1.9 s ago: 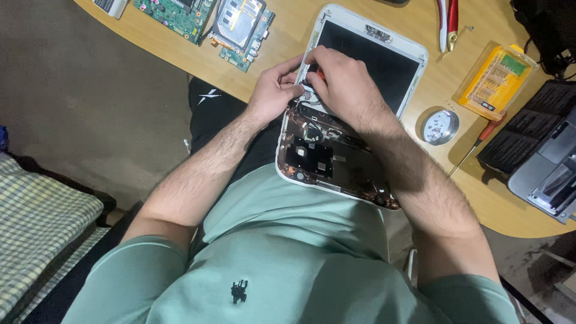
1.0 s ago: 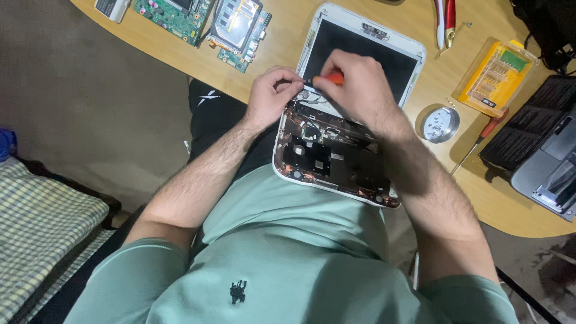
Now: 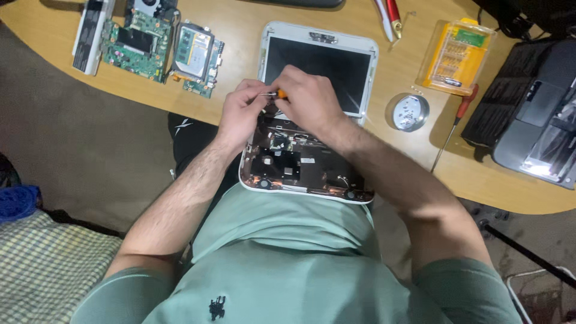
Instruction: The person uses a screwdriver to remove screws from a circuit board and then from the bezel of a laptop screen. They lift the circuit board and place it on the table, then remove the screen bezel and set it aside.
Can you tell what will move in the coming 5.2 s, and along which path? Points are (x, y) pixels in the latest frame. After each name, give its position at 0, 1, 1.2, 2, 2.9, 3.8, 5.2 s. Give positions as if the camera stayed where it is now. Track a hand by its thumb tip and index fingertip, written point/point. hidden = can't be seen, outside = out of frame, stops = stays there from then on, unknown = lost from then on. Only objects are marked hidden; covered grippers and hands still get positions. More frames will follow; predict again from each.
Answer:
short red and orange screwdriver: (280, 94) (410, 74) (407, 77) (407, 78) (403, 64) (391, 44) hidden
left hand: (268, 96)/(275, 90) (261, 102)/(257, 84) (259, 103)/(256, 84) (263, 105)/(262, 88) (309, 96)/(309, 65) (345, 111)/(354, 54) (344, 116)/(354, 57)
right hand: (278, 98)/(276, 90) (401, 77)/(411, 68) (403, 80)/(407, 71) (407, 82)/(412, 77) (388, 64)/(397, 49) (379, 45)/(390, 37) (373, 44)/(363, 45)

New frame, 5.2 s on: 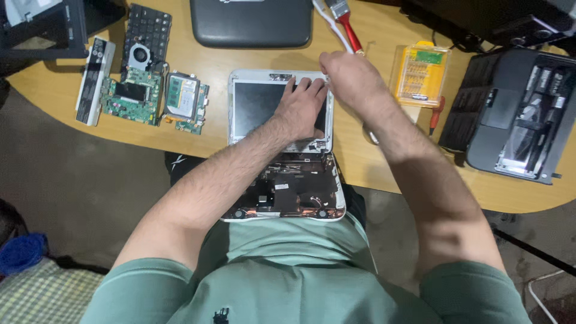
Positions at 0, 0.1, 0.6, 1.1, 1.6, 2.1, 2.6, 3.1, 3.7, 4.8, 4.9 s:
short red and orange screwdriver: hidden hidden hidden hidden hidden hidden hidden (339, 77) (346, 77) (381, 148) (382, 149)
left hand: (323, 138)/(325, 85) (323, 139)/(325, 86) (319, 136)/(324, 89) (320, 137)/(324, 89) (323, 140)/(325, 88) (321, 139)/(326, 89) (322, 140)/(325, 85) (324, 140)/(327, 85) (322, 141)/(326, 85) (366, 124)/(370, 117) (367, 121)/(370, 117)
right hand: (338, 74)/(329, 75) (337, 71)/(335, 69) (331, 78)/(332, 66) (330, 87)/(327, 76) (348, 74)/(329, 67) (326, 78)/(338, 63) (331, 74)/(339, 66) (349, 78)/(330, 59) (345, 75)/(342, 60) (376, 143)/(382, 144) (375, 143)/(381, 144)

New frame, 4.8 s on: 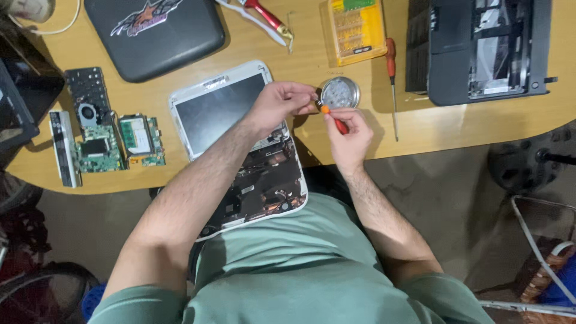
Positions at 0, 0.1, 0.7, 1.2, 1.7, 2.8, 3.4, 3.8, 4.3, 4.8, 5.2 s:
short red and orange screwdriver: (333, 119) (334, 119) (329, 137) (328, 136) (327, 136) (326, 136) (329, 137) (322, 134) (208, 104) (167, 92) (156, 100)
left hand: (310, 99)/(313, 90) (309, 96)/(313, 90) (314, 69)/(314, 64) (311, 68)/(312, 60) (308, 63)/(310, 63) (312, 63)/(318, 65) (256, 56)/(262, 48) (161, 133)/(158, 123) (174, 142)/(164, 123) (170, 123)/(165, 112) (171, 121)/(165, 111)
right hand: (326, 115)/(332, 115) (326, 116)/(331, 114) (325, 136)/(326, 136) (323, 135)/(325, 134) (322, 135)/(324, 134) (323, 134)/(324, 134) (322, 134)/(327, 135) (316, 134)/(327, 132) (202, 109)/(205, 99) (163, 96)/(163, 86) (162, 109)/(150, 96)

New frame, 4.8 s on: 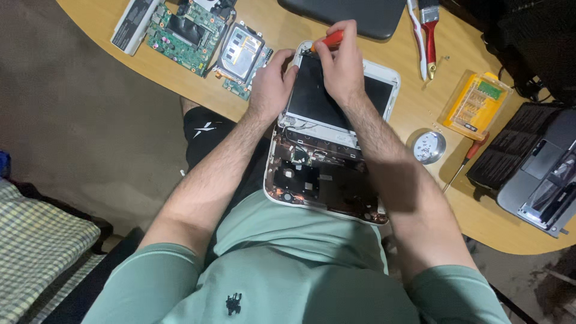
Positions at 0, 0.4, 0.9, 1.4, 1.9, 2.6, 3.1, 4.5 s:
short red and orange screwdriver: (328, 41) (310, 40) (307, 41) (304, 43) (304, 40) (305, 36) hidden (354, 64)
right hand: (319, 41)/(330, 34) (304, 50)/(311, 32) (311, 39)/(311, 33) (307, 42)/(294, 28) (290, 46)/(308, 13) (308, 39)/(295, 25) (298, 33)/(310, 15) (347, 60)/(349, 59)

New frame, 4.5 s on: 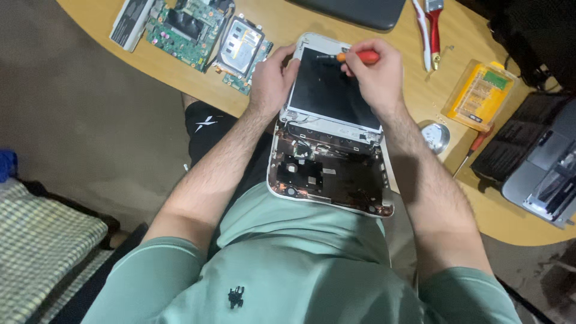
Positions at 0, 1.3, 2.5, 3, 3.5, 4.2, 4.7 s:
short red and orange screwdriver: (356, 58) (406, 156) (400, 154) (394, 159) (394, 160) (421, 146) (413, 137)
tiny silver screw: (318, 57) (409, 132) hidden hidden hidden hidden hidden
left hand: (297, 61)/(295, 44) (403, 139)/(412, 129) (396, 127)/(398, 122) (414, 90)/(417, 90) (422, 94)/(438, 87) (371, 136)/(392, 76) (366, 137)/(389, 71)
right hand: (348, 54)/(350, 53) (406, 155)/(412, 154) (400, 152)/(405, 154) (392, 158)/(403, 156) (392, 157)/(399, 160) (409, 141)/(427, 138) (404, 134)/(413, 130)

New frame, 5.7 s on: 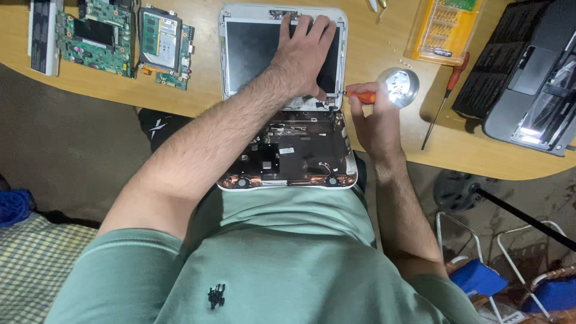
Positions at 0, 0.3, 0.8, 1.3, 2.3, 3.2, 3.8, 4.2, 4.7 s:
short red and orange screwdriver: (363, 96) (363, 96) (353, 95) (352, 92) (354, 91) (361, 92) (374, 111) (369, 115) (368, 115)
tiny silver screw: hidden hidden hidden hidden hidden hidden (351, 92) (363, 90) (361, 88)
left hand: (325, 103)/(331, 22) (325, 103)/(332, 22) (324, 104)/(332, 22) (324, 105)/(331, 22) (323, 105)/(331, 23) (324, 104)/(331, 23) (325, 103)/(333, 22) (325, 103)/(341, 31) (359, 84)/(360, 79)
right hand: (354, 95)/(354, 90) (347, 90)/(361, 94) (361, 91)/(349, 75) (359, 95)/(347, 72) (350, 88)/(351, 74) (344, 90)/(360, 79) (368, 109)/(370, 108) (366, 114)/(370, 106) (365, 113)/(370, 108)

